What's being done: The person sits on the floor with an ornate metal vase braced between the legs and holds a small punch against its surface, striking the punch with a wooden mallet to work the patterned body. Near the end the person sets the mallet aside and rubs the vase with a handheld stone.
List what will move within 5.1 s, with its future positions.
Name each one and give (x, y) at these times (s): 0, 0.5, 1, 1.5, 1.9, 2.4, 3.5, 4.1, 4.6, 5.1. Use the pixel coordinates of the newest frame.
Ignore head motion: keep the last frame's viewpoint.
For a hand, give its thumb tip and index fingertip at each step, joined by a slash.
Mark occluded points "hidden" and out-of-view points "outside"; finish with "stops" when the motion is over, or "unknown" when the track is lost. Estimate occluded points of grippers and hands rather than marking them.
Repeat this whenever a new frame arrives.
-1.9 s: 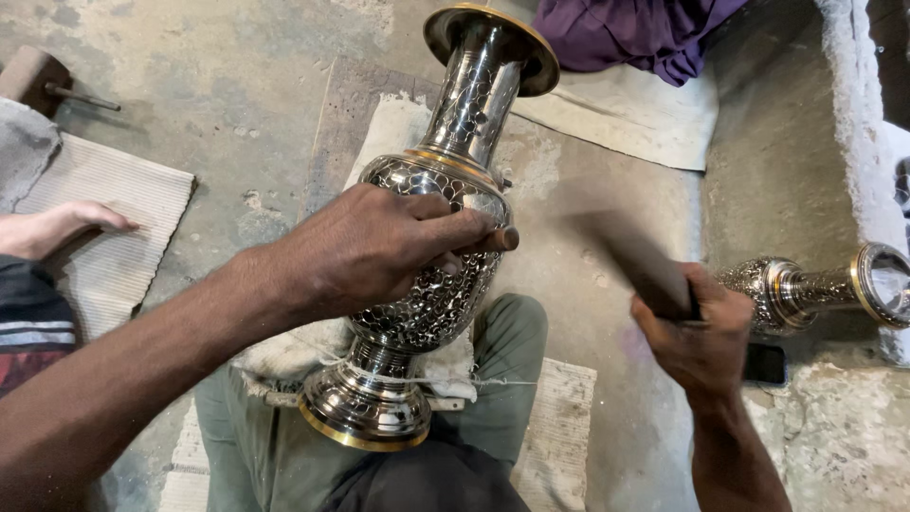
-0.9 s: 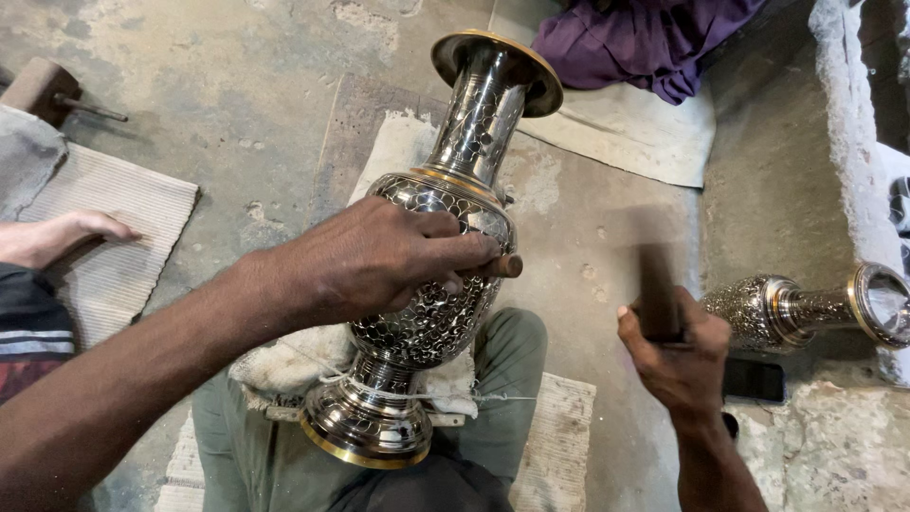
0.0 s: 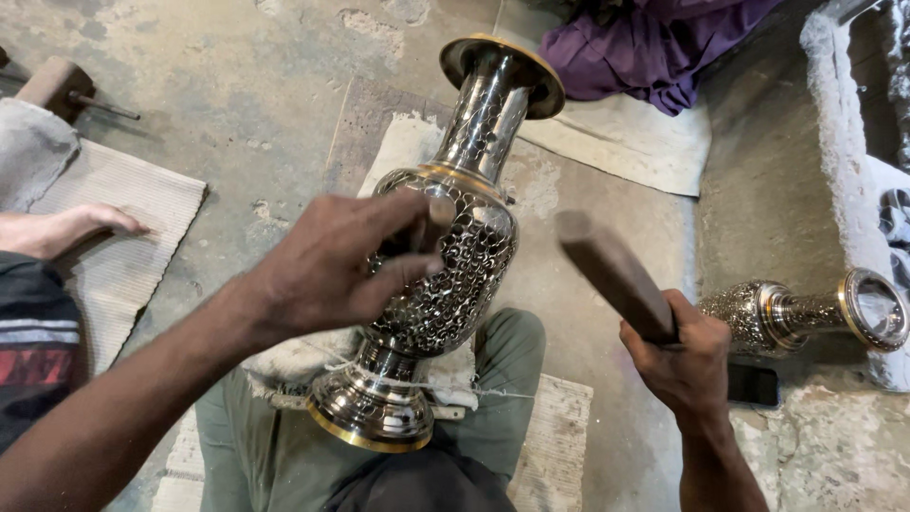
wooden mallet stick: (619, 277) (592, 264) (729, 221) (584, 274) (576, 284) (649, 314) (678, 353) (581, 340) (618, 348) (621, 354)
small metal punch: (432, 228) (460, 267) (463, 258) (461, 263) (456, 266) (498, 304) (499, 313) (498, 317) (495, 314) (505, 304)
left hand: (430, 261)/(440, 229) (428, 285)/(469, 250) (406, 280)/(463, 252) (414, 273)/(463, 244) (434, 286)/(468, 254) (448, 292)/(508, 293) (452, 292)/(502, 291) (458, 298)/(499, 294) (466, 299)/(510, 300) (460, 282)/(512, 286)
right hand: (628, 315)/(648, 304) (614, 306)/(634, 296) (646, 294)/(655, 283) (633, 307)/(648, 286) (634, 312)/(652, 299) (616, 352)/(636, 345) (611, 350)/(625, 344) (600, 357)/(615, 350) (595, 370)/(612, 347) (597, 367)/(613, 354)

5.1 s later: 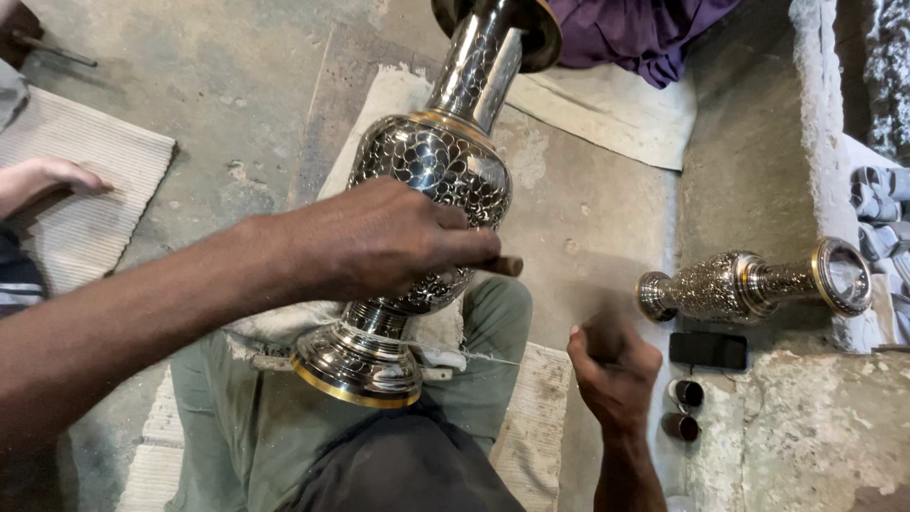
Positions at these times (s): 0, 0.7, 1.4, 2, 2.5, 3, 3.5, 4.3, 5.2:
wooden mallet stick: (604, 320) (632, 193) (554, 106) (530, 156) (530, 124) (602, 196) (539, 253) (449, 335) hidden
small metal punch: (495, 265) (389, 187) (383, 206) (377, 209) (375, 217) (223, 263) (347, 330) hidden hidden
dark gray flat stone: hidden hidden hidden hidden hidden hidden outside outside (383, 486)
left hand: (449, 242)/(502, 246) (395, 224)/(391, 170) (398, 231)/(382, 173) (395, 234)/(378, 171) (395, 240)/(380, 191) (265, 269)/(219, 249) (371, 356)/(329, 316) outside (427, 493)/(354, 403)
right hand: (581, 332)/(596, 320) (592, 293)/(623, 255) (641, 184)/(646, 96) (651, 189)/(623, 123) (645, 201)/(636, 117) (573, 254)/(594, 216) (505, 299)/(492, 272) (508, 362)/(485, 339) (438, 507)/(461, 441)

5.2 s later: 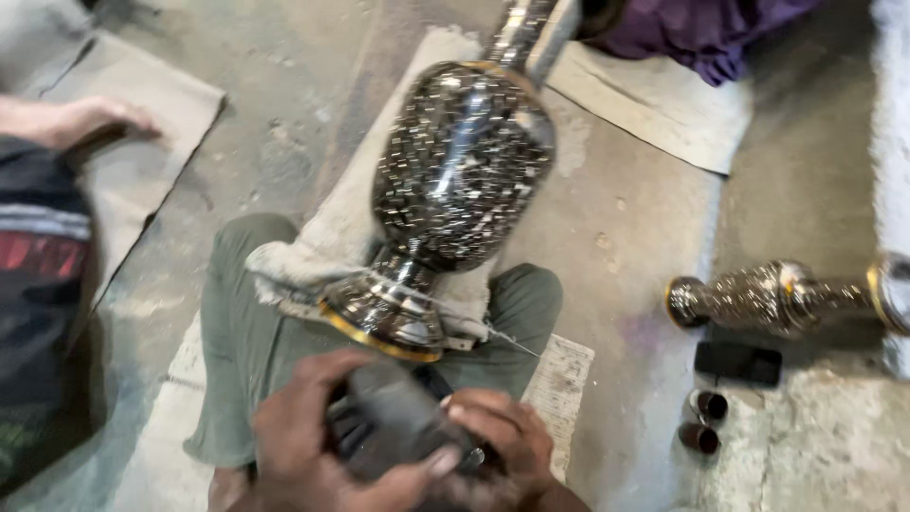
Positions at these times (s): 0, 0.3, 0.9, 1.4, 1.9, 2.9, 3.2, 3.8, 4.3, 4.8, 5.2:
small metal punch: hidden hidden (468, 329) (456, 324) (447, 340) (448, 342) (453, 342) hidden hidden hidden (460, 338)
dark gray flat stone: (398, 420) (457, 339) (427, 234) (420, 238) (418, 237) (403, 221) (396, 225) (394, 221) (347, 228) (348, 240) hidden
left hand: (435, 453)/(372, 355) (398, 313)/(451, 265) (309, 176)/(377, 194) (305, 191)/(372, 207) (318, 192)/(388, 197) (344, 197)/(413, 206) (343, 195)/(417, 197) (347, 192)/(418, 200) (363, 187)/(430, 195) (361, 186)/(428, 193) (375, 190)/(436, 192)
right hand: (443, 473)/(473, 411) (456, 400)/(454, 348) (474, 347)/(468, 322) (467, 344)/(458, 315) (439, 358)/(432, 334) (449, 348)/(452, 315) (466, 346)/(445, 319) (456, 336)/(442, 312) (461, 319)/(457, 306) (451, 312)/(444, 299) (460, 321)/(460, 315)

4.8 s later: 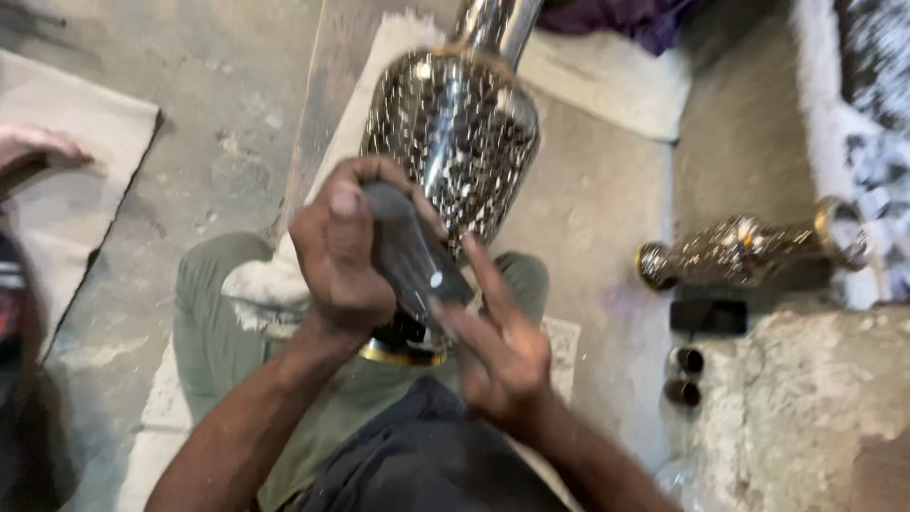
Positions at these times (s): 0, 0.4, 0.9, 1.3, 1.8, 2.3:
small metal punch: hidden (459, 336) (440, 272) (444, 273) (448, 273) (453, 274)
right hand: (447, 311)/(438, 298) (456, 318)/(455, 313) (472, 297)/(460, 277) (466, 298)/(448, 269) (472, 297)/(458, 284) (484, 291)/(463, 266)

